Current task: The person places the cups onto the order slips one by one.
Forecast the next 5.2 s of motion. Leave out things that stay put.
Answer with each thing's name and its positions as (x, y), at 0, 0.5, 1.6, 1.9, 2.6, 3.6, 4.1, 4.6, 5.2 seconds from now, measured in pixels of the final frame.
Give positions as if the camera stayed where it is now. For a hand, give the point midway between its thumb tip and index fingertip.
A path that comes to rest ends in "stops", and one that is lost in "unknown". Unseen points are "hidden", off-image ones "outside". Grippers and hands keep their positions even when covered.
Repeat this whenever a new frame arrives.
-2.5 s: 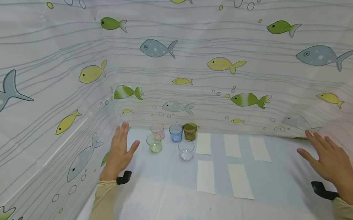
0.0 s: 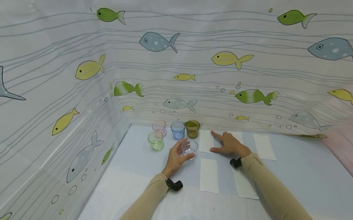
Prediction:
clear glass cup: (190, 149) (188, 148) (202, 121) (205, 119) (210, 127) (209, 137) stops
left hand: (188, 147) (186, 146) (199, 120) (203, 118) (208, 126) (208, 134) stops

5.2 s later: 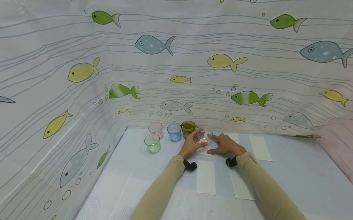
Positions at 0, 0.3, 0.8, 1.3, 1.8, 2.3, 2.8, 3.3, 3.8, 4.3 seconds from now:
left hand: (202, 136) (202, 137) (197, 140) (192, 144) (176, 132) (144, 132) (149, 140) (152, 141) stops
right hand: (206, 145) (207, 145) (206, 145) (207, 146) (206, 146) (206, 146) (206, 146) (206, 146) (212, 142) (236, 145)

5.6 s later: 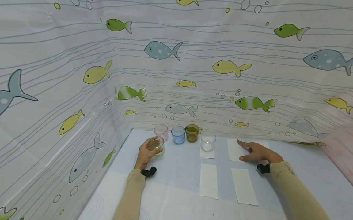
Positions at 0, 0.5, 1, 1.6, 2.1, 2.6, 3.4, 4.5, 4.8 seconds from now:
light green glass cup: (157, 145) (157, 146) (157, 146) (155, 147) (161, 137) (183, 136) (215, 130) (240, 140) (240, 143)
left hand: (156, 144) (156, 144) (156, 144) (152, 142) (159, 135) (184, 136) (216, 132) (241, 140) (240, 142)

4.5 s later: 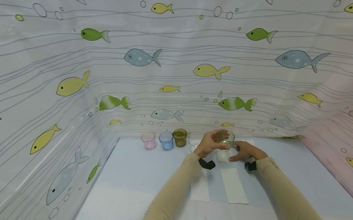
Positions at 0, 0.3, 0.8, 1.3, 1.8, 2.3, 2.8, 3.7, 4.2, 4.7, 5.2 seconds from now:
light green glass cup: (225, 140) (225, 143) (224, 148) stops
left hand: (226, 140) (226, 142) (225, 144) (225, 143) (225, 144) (225, 145) (225, 145) (224, 145) (221, 145) (219, 137) (199, 130)
right hand: (227, 154) (227, 155) (227, 153) (227, 153) (228, 153) (226, 153) (235, 147) (253, 153) stops

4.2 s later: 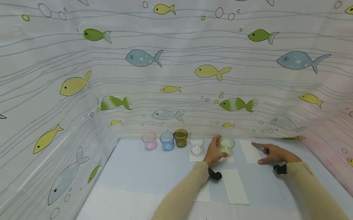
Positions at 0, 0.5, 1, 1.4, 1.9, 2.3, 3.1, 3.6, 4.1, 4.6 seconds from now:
pink glass cup: (149, 141) (149, 141) (149, 141) (149, 141) (149, 141) (149, 141) (150, 142) (148, 135) (160, 129) (180, 128)
left hand: (222, 146) (220, 138) (200, 131) (171, 129) (138, 132) (143, 138) (146, 139) (141, 132) (152, 125) (172, 123)

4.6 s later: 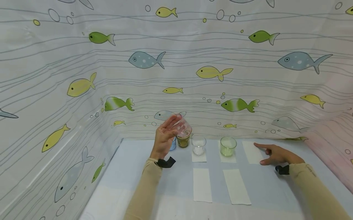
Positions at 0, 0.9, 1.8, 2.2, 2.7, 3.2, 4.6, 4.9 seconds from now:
pink glass cup: (182, 128) (231, 134) (255, 146) (258, 148) (260, 152) (258, 152) (257, 146) (257, 146)
left hand: (174, 123) (228, 132) (253, 144) (258, 148) (260, 150) (257, 148) (255, 140) (257, 135)

